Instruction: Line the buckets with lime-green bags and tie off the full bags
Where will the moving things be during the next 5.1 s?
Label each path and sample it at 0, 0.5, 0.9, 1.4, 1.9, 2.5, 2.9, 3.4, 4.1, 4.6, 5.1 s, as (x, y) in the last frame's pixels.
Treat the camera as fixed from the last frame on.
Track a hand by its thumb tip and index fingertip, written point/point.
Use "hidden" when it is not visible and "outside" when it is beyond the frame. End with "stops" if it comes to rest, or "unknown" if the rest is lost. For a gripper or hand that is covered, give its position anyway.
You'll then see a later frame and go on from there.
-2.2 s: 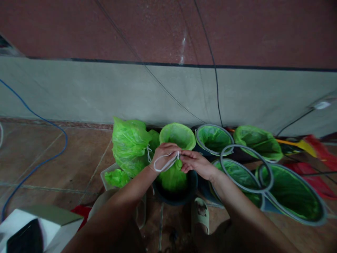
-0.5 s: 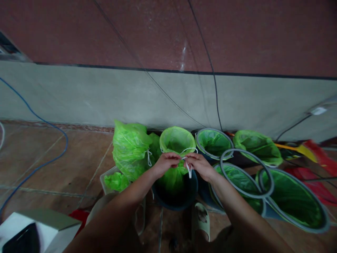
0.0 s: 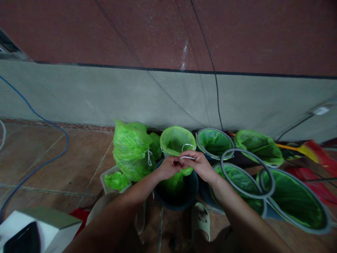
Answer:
left hand: (187, 167)/(184, 169) (186, 165)/(185, 167) (180, 163)/(179, 162) (177, 165)/(178, 164) (175, 164)/(181, 163) (179, 165)/(180, 165) (179, 165)/(180, 165) (180, 166)/(180, 166) (176, 167)/(177, 169) (173, 177)/(176, 165) (178, 164)/(178, 167)
right hand: (182, 161)/(180, 158) (183, 162)/(180, 165) (181, 164)/(180, 168) (180, 168)/(180, 171) (183, 164)/(180, 166) (182, 165)/(179, 167) (182, 166)/(179, 167) (179, 166)/(180, 170) (191, 166)/(188, 167) (189, 164)/(187, 167) unknown

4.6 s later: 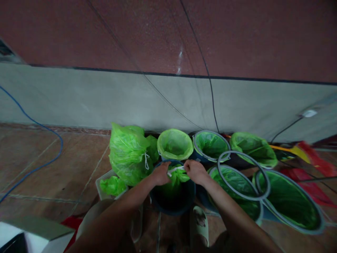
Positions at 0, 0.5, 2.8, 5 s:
small lime-green bag with white drawstring: (173, 185) (172, 186) (183, 184) (139, 136)
left hand: (170, 180)/(173, 168) (175, 167)/(175, 170) (174, 159)/(176, 154) unknown

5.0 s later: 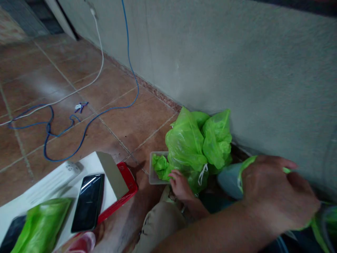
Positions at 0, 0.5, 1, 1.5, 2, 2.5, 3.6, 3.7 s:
empty lime-green plastic bag: (162, 167) (168, 175) (278, 223) (243, 216) (274, 212) (242, 192) (256, 210) (254, 211)

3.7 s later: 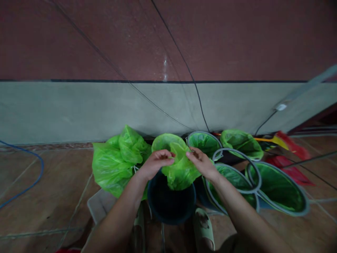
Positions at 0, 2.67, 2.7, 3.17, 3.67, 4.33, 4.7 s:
empty lime-green plastic bag: (180, 169) (198, 172) (198, 173) (205, 178) (205, 173) (190, 201) (182, 215)
left hand: (175, 161)/(171, 161) (145, 151)/(147, 150) (146, 150)/(147, 150) (158, 153)/(161, 155) (151, 148)/(151, 139) outside outside
right hand: (186, 155)/(186, 151) (236, 143)/(237, 146) (237, 143)/(238, 146) unknown

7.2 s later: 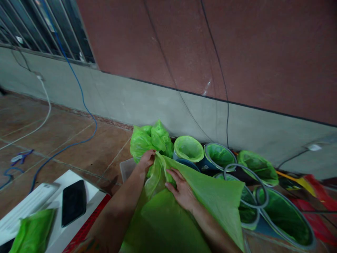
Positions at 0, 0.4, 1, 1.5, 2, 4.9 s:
empty lime-green plastic bag: (182, 209) (185, 211) (185, 216) (186, 215) (185, 218) (187, 227)
right hand: (167, 183)/(166, 169) (175, 173)/(171, 165) (174, 173)/(171, 165) (175, 173)/(171, 165) (173, 173)/(170, 166) (247, 228)/(242, 212)

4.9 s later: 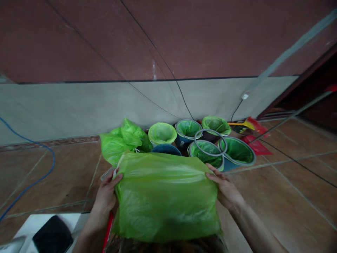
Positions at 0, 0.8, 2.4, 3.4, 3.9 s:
empty lime-green plastic bag: (166, 197) (169, 155) (174, 189) (164, 159) (169, 159)
left hand: (124, 176)/(120, 171) (119, 172)/(118, 162) unknown
right hand: (206, 172)/(204, 164) (226, 184)/(221, 174) (208, 183)/(210, 169) (177, 154)/(174, 154) (173, 157)/(171, 157)

